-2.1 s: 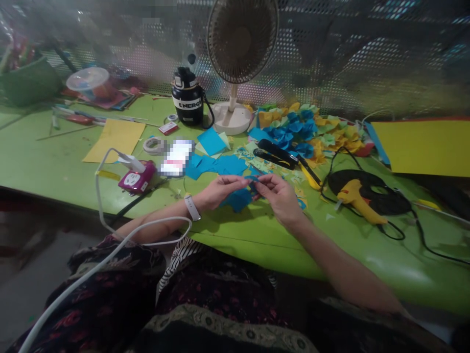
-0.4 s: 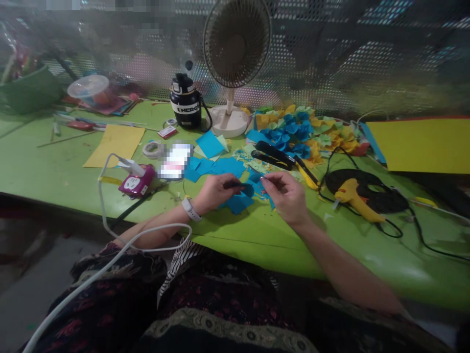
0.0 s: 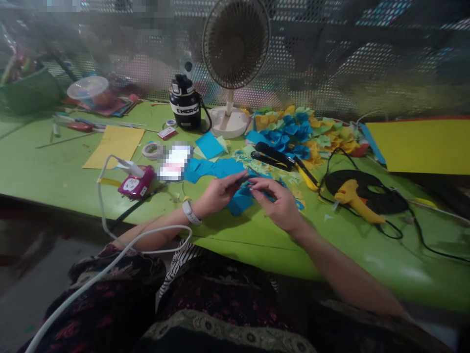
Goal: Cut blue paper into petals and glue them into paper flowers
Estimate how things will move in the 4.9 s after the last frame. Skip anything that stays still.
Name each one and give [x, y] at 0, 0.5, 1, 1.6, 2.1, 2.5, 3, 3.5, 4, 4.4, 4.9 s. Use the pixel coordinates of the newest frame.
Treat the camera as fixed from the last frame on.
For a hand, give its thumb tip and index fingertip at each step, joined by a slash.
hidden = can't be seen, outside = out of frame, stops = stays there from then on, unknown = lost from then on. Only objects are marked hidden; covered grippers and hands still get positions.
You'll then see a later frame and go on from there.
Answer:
left hand: [242, 188]/[248, 174] [247, 191]/[249, 187] [249, 193]/[248, 191] [246, 188]/[242, 189] [247, 192]/[241, 190] [246, 191]/[242, 190] [247, 192]/[240, 190] [246, 190]/[241, 190] [246, 190]/[243, 191] [245, 188]/[241, 188] [239, 179]/[234, 179]
right hand: [252, 190]/[253, 192] [255, 189]/[256, 191] [251, 191]/[253, 193] [249, 190]/[261, 197] [249, 189]/[261, 197] [249, 190]/[261, 196] [249, 188]/[259, 197] [250, 187]/[259, 197] [249, 187]/[260, 196] [250, 186]/[259, 195] [274, 159]/[279, 157]

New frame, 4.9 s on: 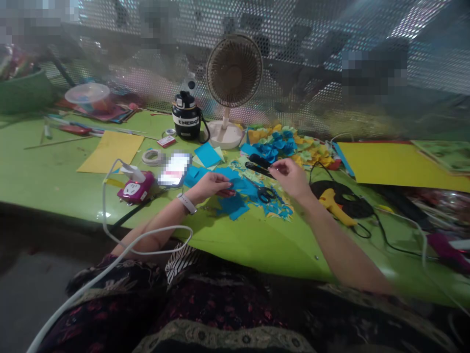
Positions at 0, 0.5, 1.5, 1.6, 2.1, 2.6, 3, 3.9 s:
blue paper petal: [236, 184] [231, 178] [231, 202] stops
black stapler: [261, 165] [262, 160] [250, 202] [250, 202] [249, 204] [246, 204] stops
left hand: [236, 185]/[231, 186] [229, 174]/[223, 175] [231, 202]/[226, 200] [232, 203]/[226, 200] [231, 202]/[228, 196] stops
right hand: [267, 168]/[270, 167] [264, 165]/[265, 157] [247, 206]/[247, 194] [245, 200]/[246, 187] [221, 170]/[223, 170] unknown

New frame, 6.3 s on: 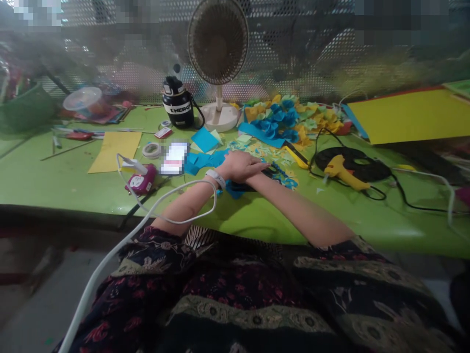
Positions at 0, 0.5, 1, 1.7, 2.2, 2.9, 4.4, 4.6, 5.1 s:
blue paper petal: hidden hidden [231, 180] [233, 183] [234, 177] [228, 171] [229, 175] [228, 172] [227, 161]
black stapler: hidden hidden hidden [254, 181] [260, 172] [255, 171] [256, 179] stops
left hand: [269, 164]/[256, 172] [266, 162]/[255, 172] [244, 167]/[246, 155] [235, 188]/[233, 180] [231, 182]/[229, 178] [242, 179]/[237, 170] [225, 177]/[217, 173] [228, 174]/[217, 170] [230, 167]/[224, 165]

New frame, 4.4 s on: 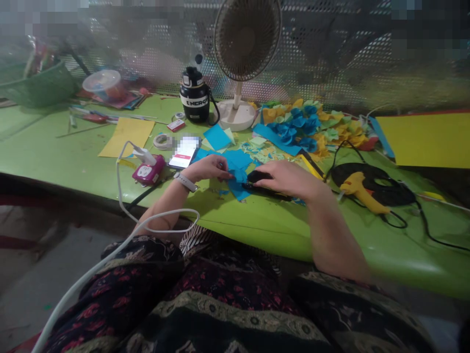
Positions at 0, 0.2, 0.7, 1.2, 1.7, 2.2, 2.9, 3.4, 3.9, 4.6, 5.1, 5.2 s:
blue paper petal: [238, 177] [238, 174] [239, 163] [239, 169] [239, 169] [237, 171] [241, 180] stops
left hand: [234, 178]/[225, 173] [236, 176]/[226, 170] [241, 169]/[234, 166] [239, 168]/[237, 169] [240, 168]/[237, 168] [234, 168]/[229, 168] [241, 183]/[235, 181] stops
right hand: [256, 184]/[254, 181] [250, 186]/[254, 184] [243, 166]/[250, 171] [242, 167]/[251, 171] [242, 169]/[251, 171] [246, 163]/[249, 166] [245, 165]/[248, 168] [241, 165]/[244, 164] [238, 162]/[241, 163] [232, 162]/[237, 158] stops

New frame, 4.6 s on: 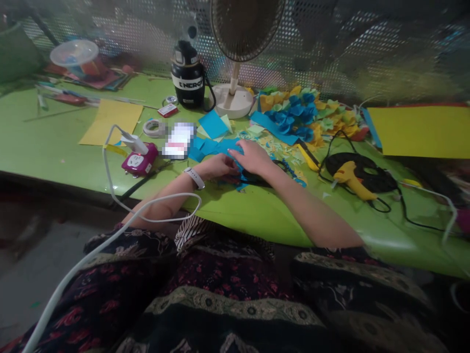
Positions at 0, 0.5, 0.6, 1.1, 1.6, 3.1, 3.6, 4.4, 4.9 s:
left hand: [242, 175]/[236, 172] [241, 174]/[236, 172] [240, 174]/[236, 171] [241, 174]/[236, 171] [241, 174]/[236, 171] [288, 167]/[267, 172] [285, 169]/[266, 176] [236, 162]/[238, 159] [239, 176]/[236, 169]

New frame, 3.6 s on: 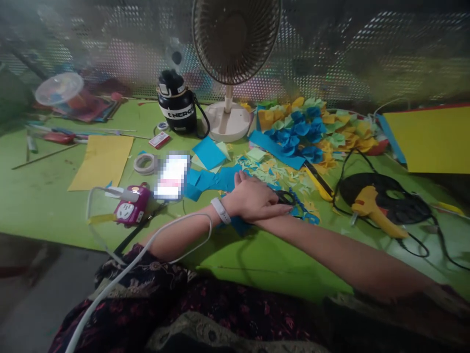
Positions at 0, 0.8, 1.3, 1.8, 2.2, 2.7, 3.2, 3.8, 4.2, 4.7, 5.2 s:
blue paper petal: hidden [241, 200] [241, 207] [255, 190] [255, 190] [249, 196] [249, 197] [252, 201] stops
black stapler: hidden [267, 219] [267, 215] [284, 213] [284, 213] hidden hidden hidden hidden hidden hidden
left hand: [291, 210]/[270, 211] [234, 200]/[237, 193] [239, 216]/[235, 204] [253, 193]/[243, 192] [258, 190]/[247, 185] [249, 198]/[244, 188] [249, 200]/[246, 188] [252, 203]/[248, 192] stops

